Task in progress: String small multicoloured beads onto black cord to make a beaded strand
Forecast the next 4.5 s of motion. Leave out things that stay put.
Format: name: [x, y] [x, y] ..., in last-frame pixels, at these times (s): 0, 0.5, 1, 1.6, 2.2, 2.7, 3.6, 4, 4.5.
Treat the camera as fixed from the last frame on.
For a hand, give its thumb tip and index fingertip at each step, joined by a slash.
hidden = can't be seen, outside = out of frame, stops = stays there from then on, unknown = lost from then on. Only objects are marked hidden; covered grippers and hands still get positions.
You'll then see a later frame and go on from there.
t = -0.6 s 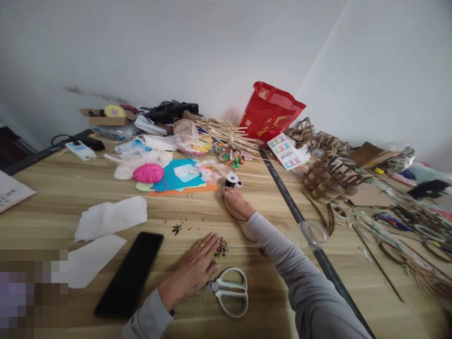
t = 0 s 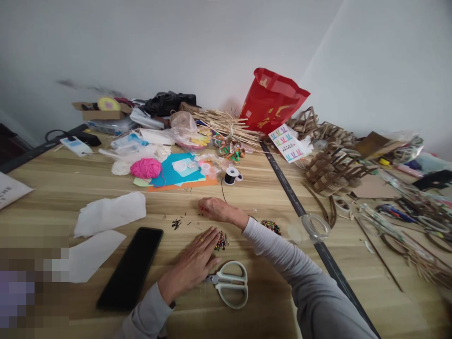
black cord: [225, 198] [234, 212] [232, 208] [237, 214] [241, 214] [244, 215] [247, 219] stops
left hand: [219, 258]/[223, 234] [216, 254]/[225, 236] [207, 243]/[212, 230] [206, 239]/[210, 233] [217, 236]/[218, 230] [225, 239]/[224, 241] [229, 245]/[229, 249] [222, 239]/[221, 243] [212, 231]/[211, 233]
right hand: [203, 211]/[202, 211] [195, 218]/[195, 219] [239, 219]/[237, 221] [246, 216]/[246, 218] [231, 229]/[230, 231] [231, 240]/[230, 239] [230, 248]/[230, 248] [234, 241]/[230, 244] [236, 236]/[234, 239]

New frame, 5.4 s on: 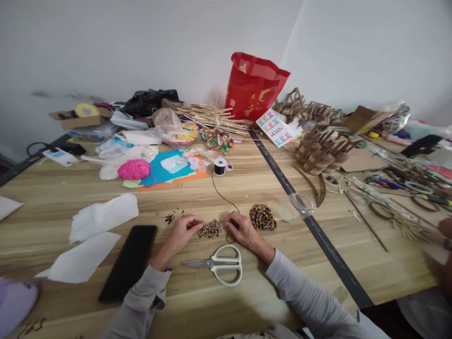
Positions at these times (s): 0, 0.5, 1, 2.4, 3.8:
black cord: [234, 205] [232, 204] [233, 205] [238, 212] [241, 212]
left hand: [204, 225]/[205, 225] [197, 237]/[204, 228] [202, 235]/[210, 231] [213, 237]/[215, 242] [212, 236]/[211, 236]
right hand: [228, 224]/[227, 227] [221, 219]/[220, 221] [216, 220]/[215, 224] [224, 230]/[224, 233] [222, 237]/[222, 241]

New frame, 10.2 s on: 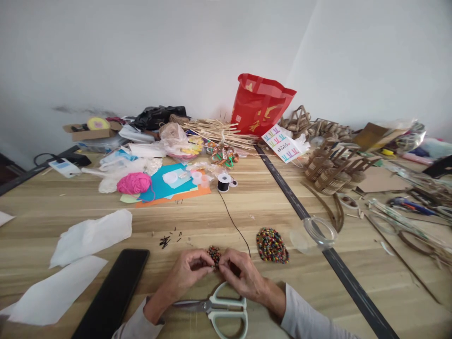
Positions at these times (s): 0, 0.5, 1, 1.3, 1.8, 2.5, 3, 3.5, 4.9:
left hand: [214, 270]/[213, 268] [216, 272]/[214, 270] [217, 272]/[213, 271] [216, 273]/[212, 273] [217, 272]/[213, 269] [213, 264]/[214, 266] [218, 267]/[219, 271] [220, 263]/[221, 268] [213, 258]/[213, 256]
right hand: [222, 268]/[221, 272] [221, 270]/[221, 274] [218, 273]/[218, 273] [219, 275]/[220, 276] [220, 276]/[222, 271] [228, 254]/[227, 258] [226, 256]/[225, 260] [225, 256]/[225, 259] [224, 262]/[225, 265]

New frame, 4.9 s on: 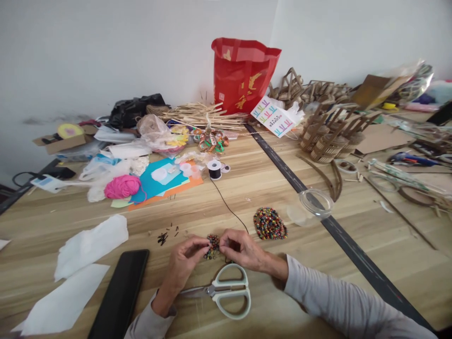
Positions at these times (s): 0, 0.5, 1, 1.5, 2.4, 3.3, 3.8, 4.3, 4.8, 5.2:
small bead: [210, 246] [212, 246] [212, 248] [212, 249] [213, 250] [214, 251] stops
left hand: [209, 248]/[210, 245] [211, 249]/[211, 248] [210, 251]/[212, 249] [210, 252]/[211, 251] [211, 253]/[213, 253] [213, 254]/[213, 253] stops
right hand: [220, 250]/[222, 252] [221, 252]/[221, 254] [221, 253]/[221, 255] [221, 254]/[220, 256] [219, 253]/[219, 255] [219, 253]/[219, 256] [219, 253]/[219, 257] [218, 253]/[218, 257] [219, 254]/[218, 257] [216, 258]/[219, 256]

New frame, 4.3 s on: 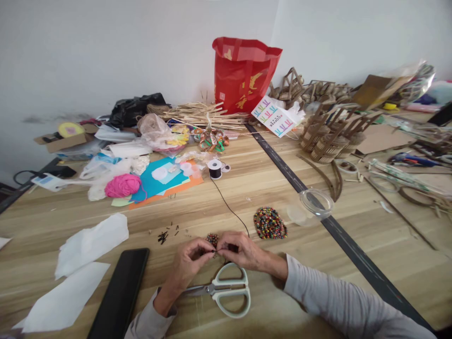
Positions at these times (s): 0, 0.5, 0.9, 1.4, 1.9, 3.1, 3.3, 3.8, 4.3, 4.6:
right hand: [218, 252]/[218, 256] [219, 253]/[218, 256] [216, 257]/[219, 255] [218, 256]/[219, 256] [217, 259]/[220, 258] [224, 244]/[231, 255] [225, 242]/[226, 252] [219, 256]/[215, 250] [221, 248]/[219, 246] [218, 257]/[216, 258]

